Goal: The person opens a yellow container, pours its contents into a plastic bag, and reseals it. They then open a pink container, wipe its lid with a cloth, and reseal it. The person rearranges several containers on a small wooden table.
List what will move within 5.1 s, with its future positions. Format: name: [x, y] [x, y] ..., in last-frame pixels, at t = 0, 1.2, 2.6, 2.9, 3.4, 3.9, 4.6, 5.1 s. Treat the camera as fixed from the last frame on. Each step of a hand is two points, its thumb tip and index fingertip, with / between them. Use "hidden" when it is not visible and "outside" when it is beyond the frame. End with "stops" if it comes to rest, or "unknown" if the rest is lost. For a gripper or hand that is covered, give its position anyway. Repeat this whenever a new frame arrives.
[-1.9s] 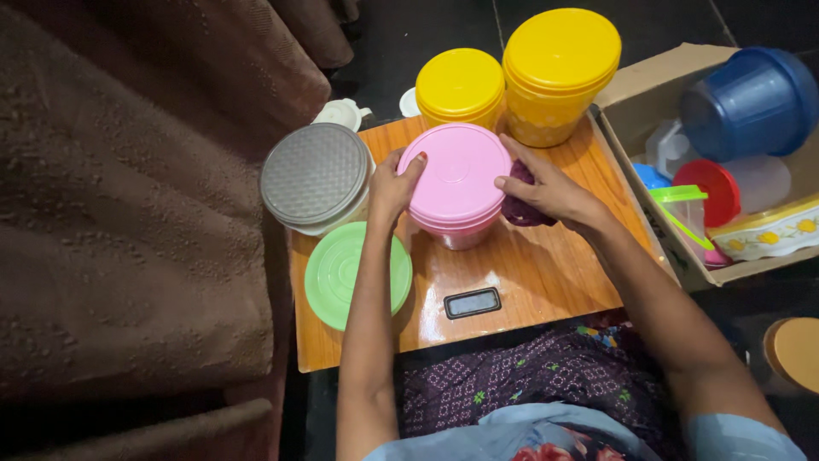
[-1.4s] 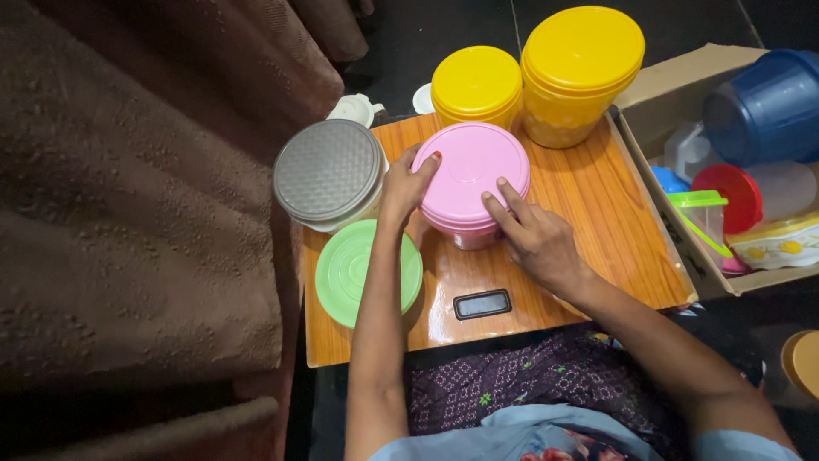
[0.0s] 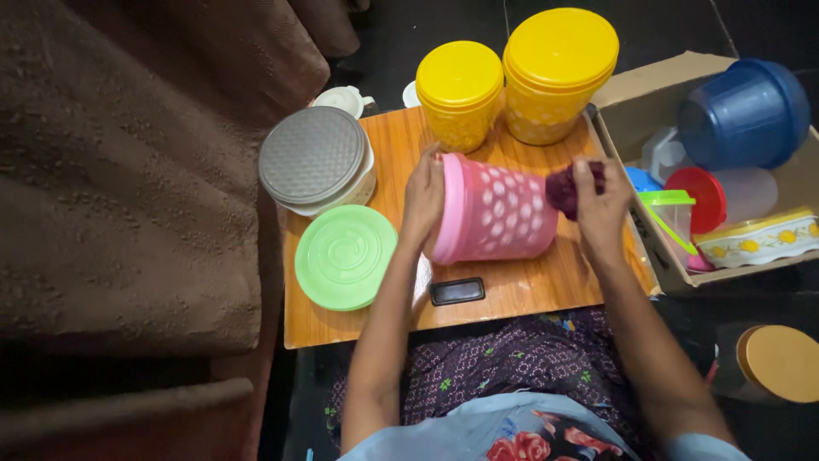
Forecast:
pink lidded container: [493, 210] [531, 184] [553, 167] [576, 163] [554, 183] [550, 187] [537, 177] [481, 169]
maroon cloth: [566, 188] [488, 166] [547, 102] [534, 154] [574, 160] [605, 170] [583, 149] [516, 129]
left hand: [439, 161]/[437, 147] [480, 170]/[456, 143] [519, 166]/[502, 120] [519, 161]/[504, 124] [497, 155]/[485, 121] [495, 170]/[469, 160] [489, 146]/[480, 139] [438, 149]/[437, 154]
right hand: [573, 165]/[569, 168] [493, 186]/[490, 159] [552, 135]/[543, 100] [542, 186]/[534, 152] [564, 192]/[564, 163] [608, 179]/[606, 159] [580, 161]/[575, 142] [540, 137]/[516, 121]

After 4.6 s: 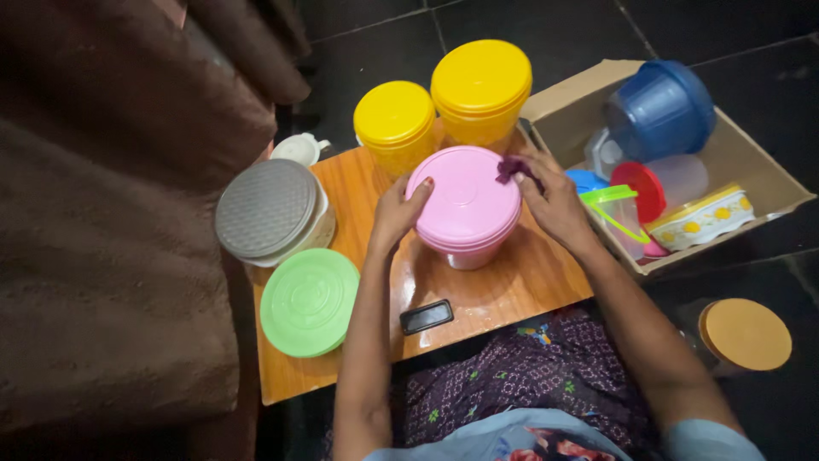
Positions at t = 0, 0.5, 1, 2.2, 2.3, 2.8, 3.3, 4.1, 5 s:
pink lidded container: [465, 207] [416, 209] [246, 169] [358, 129] [358, 132] [343, 137] [342, 153] stops
maroon cloth: [513, 169] [448, 162] [406, 190] [437, 239] [437, 239] [460, 167] [392, 107] [420, 170] [315, 231]
small yellow container: [397, 127] [397, 127] [383, 136] [400, 205] [399, 206] [413, 115] [355, 93] [355, 137] [282, 202]
white container with grey lid: [273, 214] [273, 214] [273, 214] [273, 214] [273, 214] [273, 214] [273, 214] [265, 217] [138, 192]
left hand: [430, 180]/[424, 174] [384, 191]/[386, 194] [211, 185]/[229, 189] [338, 140]/[337, 146] [343, 143]/[319, 151] [348, 143]/[333, 145] [317, 169]/[288, 162] [247, 235]/[247, 239] [135, 252]/[158, 245]
right hand: [513, 180]/[505, 164] [471, 165]/[447, 155] [393, 179]/[396, 121] [427, 238]/[423, 192] [428, 240]/[421, 193] [457, 157]/[452, 102] [384, 87]/[383, 51] [409, 157]/[391, 106] [308, 225]/[295, 184]

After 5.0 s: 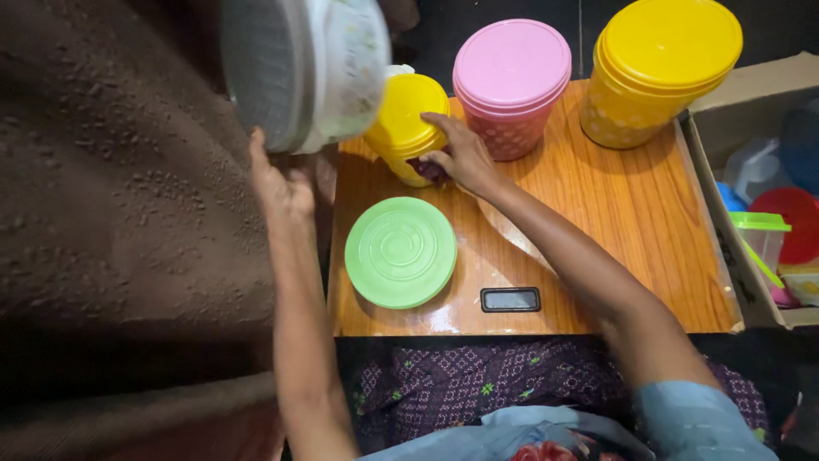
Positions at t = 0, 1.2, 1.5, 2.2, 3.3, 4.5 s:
maroon cloth: [430, 168] [588, 156] [660, 181] [641, 194] [701, 222] [715, 248]
small yellow container: [409, 127] [432, 126] stops
white container with grey lid: [307, 70] [709, 224] [691, 222] [757, 216] outside outside
left hand: [256, 135]/[272, 134] [552, 184]/[543, 164] [566, 233]/[543, 201] [573, 249]/[565, 184] [736, 140]/[750, 134] [756, 176]/[757, 143]
right hand: [424, 159]/[427, 111] [608, 176]/[606, 165] [690, 203]/[685, 191] [582, 236]/[601, 221] [734, 221]/[722, 195] [746, 242]/[735, 211]

